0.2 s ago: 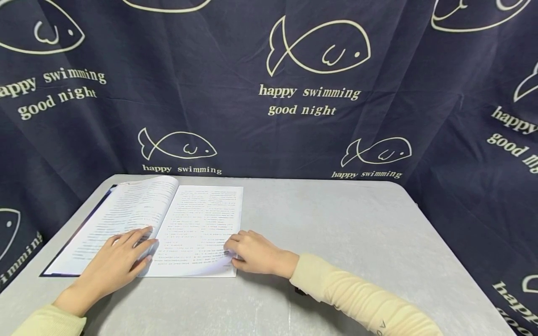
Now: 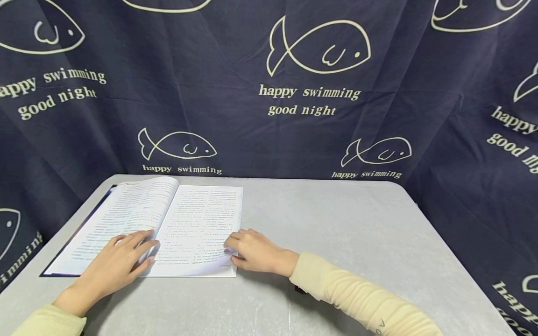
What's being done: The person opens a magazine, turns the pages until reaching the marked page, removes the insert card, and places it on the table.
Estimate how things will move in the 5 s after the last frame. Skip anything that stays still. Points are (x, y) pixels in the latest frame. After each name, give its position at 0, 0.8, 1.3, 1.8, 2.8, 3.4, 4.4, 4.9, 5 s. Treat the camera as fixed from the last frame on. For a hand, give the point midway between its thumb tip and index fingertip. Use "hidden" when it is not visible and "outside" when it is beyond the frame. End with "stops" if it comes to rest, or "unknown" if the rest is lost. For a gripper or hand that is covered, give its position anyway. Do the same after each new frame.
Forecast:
left hand: (159, 252) (170, 263) (171, 265) (169, 263) (166, 247) (165, 239) (167, 244) stops
right hand: (233, 255) (230, 246) (228, 242) (230, 242) (232, 244) (232, 261) (231, 270) stops

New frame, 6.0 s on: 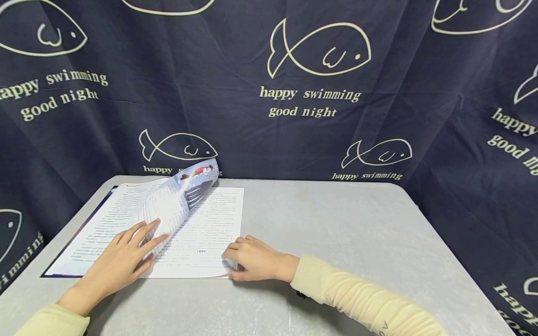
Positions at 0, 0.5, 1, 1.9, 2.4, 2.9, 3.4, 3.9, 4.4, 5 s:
left hand: (163, 245) (163, 248) (160, 248) (163, 256) (168, 265) (168, 266) (167, 263) (166, 259) (163, 251) (158, 244)
right hand: (231, 268) (233, 266) (234, 263) (231, 253) (229, 249) (228, 246) (230, 243) (232, 235) (232, 233) (230, 240)

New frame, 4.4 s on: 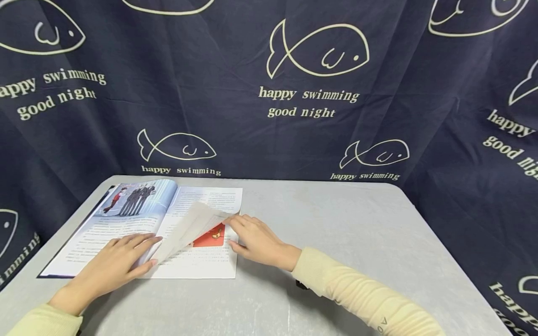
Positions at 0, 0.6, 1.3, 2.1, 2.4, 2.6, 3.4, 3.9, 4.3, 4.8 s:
left hand: (162, 251) (156, 244) (156, 241) (157, 247) stops
right hand: (231, 233) (229, 240) (229, 239) (229, 231) (231, 227) (232, 225) (229, 217) (226, 214) (224, 212) (222, 212)

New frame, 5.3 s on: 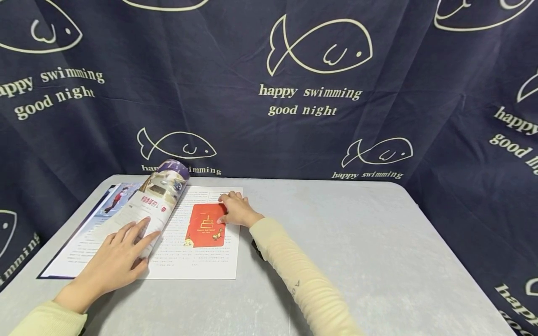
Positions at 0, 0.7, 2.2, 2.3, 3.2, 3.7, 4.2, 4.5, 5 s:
red birthday card: (207, 225) (207, 224) (206, 223) (207, 223) (206, 222) (206, 223) (210, 223) (215, 223) (230, 223)
right hand: (222, 212) (222, 212) (222, 210) (223, 209) (223, 206) (222, 206) (226, 207) (232, 207) (246, 207)

